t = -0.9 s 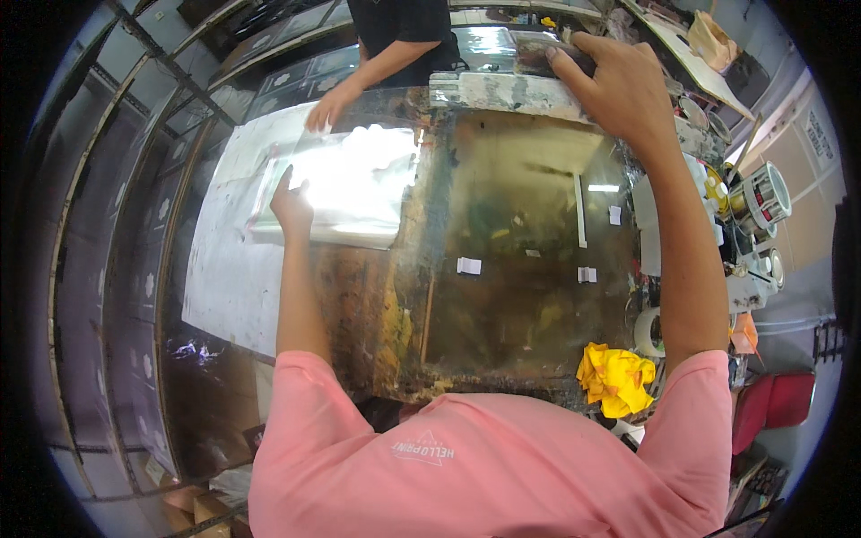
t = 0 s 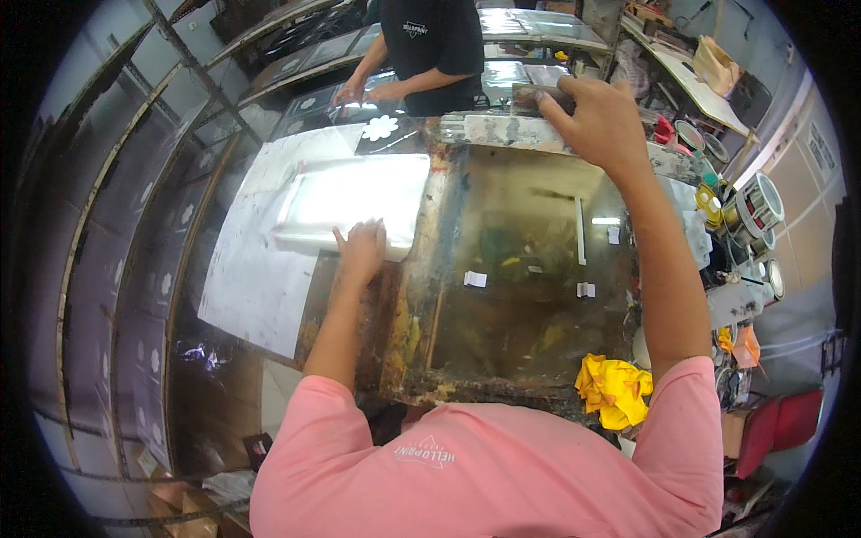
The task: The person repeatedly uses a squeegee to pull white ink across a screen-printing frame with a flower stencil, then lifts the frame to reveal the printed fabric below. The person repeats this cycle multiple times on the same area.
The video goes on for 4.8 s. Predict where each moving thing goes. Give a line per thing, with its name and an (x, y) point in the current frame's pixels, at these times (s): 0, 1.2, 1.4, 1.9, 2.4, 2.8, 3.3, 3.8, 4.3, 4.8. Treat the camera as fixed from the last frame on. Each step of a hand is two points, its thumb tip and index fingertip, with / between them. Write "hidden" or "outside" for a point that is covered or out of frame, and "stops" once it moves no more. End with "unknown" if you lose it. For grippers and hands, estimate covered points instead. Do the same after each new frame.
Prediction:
screen-printing frame: (565, 137) (559, 129) (563, 129) (565, 128) (553, 178) (540, 213) (542, 216) (543, 210) (559, 187) (579, 127)
wooden squeegee: (552, 98) hidden hidden hidden hidden (537, 280) (533, 160) (544, 231) (559, 179) (554, 84)
clear plastic sheet: (352, 202) (522, 229) (528, 230) (531, 233) (532, 237) (532, 237) (532, 237) (532, 237) (532, 237) (538, 225)
left hand: (381, 226)/(376, 220) (562, 321)/(546, 259) (570, 332)/(553, 271) (574, 336)/(565, 273) (488, 213)/(455, 184) (486, 302)/(457, 258) (484, 307)/(456, 258) (489, 299)/(454, 250) (483, 213)/(440, 182) (489, 298)/(453, 257)
right hand: (543, 97)/(565, 95) (540, 82)/(567, 87) (542, 82)/(567, 88) (542, 78)/(568, 86) (540, 146)/(563, 133) (526, 289)/(536, 277) (520, 164)/(532, 160) (527, 241)/(536, 227) (538, 185)/(560, 175) (536, 78)/(563, 85)

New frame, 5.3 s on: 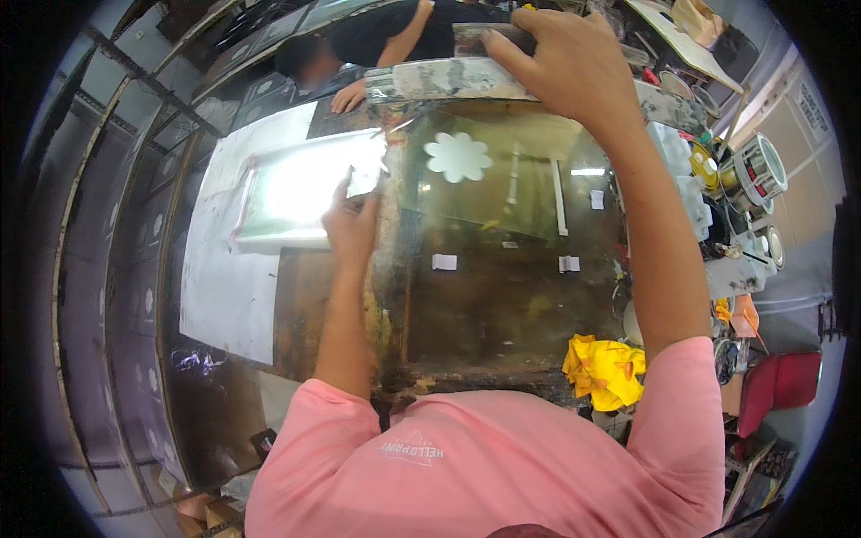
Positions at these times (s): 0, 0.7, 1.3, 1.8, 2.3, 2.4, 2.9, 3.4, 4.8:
screen-printing frame: (531, 83) (514, 91) (518, 95) (535, 92) (516, 80) (526, 81) (538, 75) (540, 70) (517, 74)
wooden squeegee: (509, 39) (511, 53) (510, 57) (510, 48) (508, 30) (510, 41) (508, 27) hidden hidden
clear plastic sheet: (460, 164) (268, 121) (268, 121) (268, 121) (268, 121) (268, 121) (268, 121) hidden hidden
clear plastic sheet: hidden hidden (308, 196) (307, 196) (449, 184) (459, 186) (499, 190) (496, 188) (500, 200)
left hand: (376, 194)/(349, 170) (320, 209)/(295, 193) (345, 219)/(340, 207) (342, 204)/(344, 193) (522, 249)/(500, 211) (527, 269)/(502, 217) (549, 292)/(525, 227) (554, 278)/(532, 230) (554, 281)/(530, 228)
right hand: (493, 39)/(529, 39) (505, 54)/(537, 44) (499, 61)/(527, 47) (494, 50)/(529, 47) (497, 46)/(530, 37) (497, 44)/(530, 35) (486, 24)/(525, 34) (485, 14)/(524, 26) (491, 24)/(524, 26)

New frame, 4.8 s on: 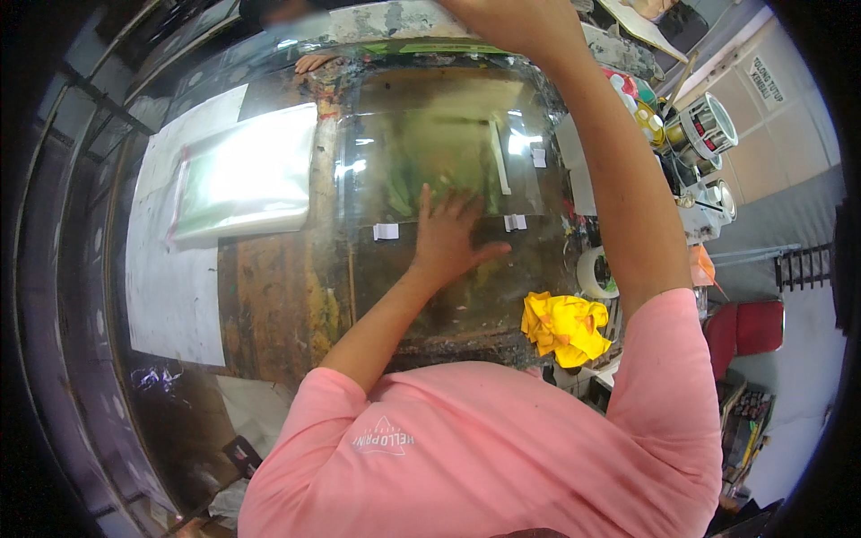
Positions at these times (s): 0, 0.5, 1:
screen-printing frame: (457, 30) (449, 136) (450, 141)
wooden squeegee: hidden (468, 185) (464, 166)
left hand: (502, 241)/(472, 190) (414, 230)/(363, 188) (415, 260)/(366, 209)
right hand: outside (453, 196)/(463, 178) (446, 185)/(445, 163)

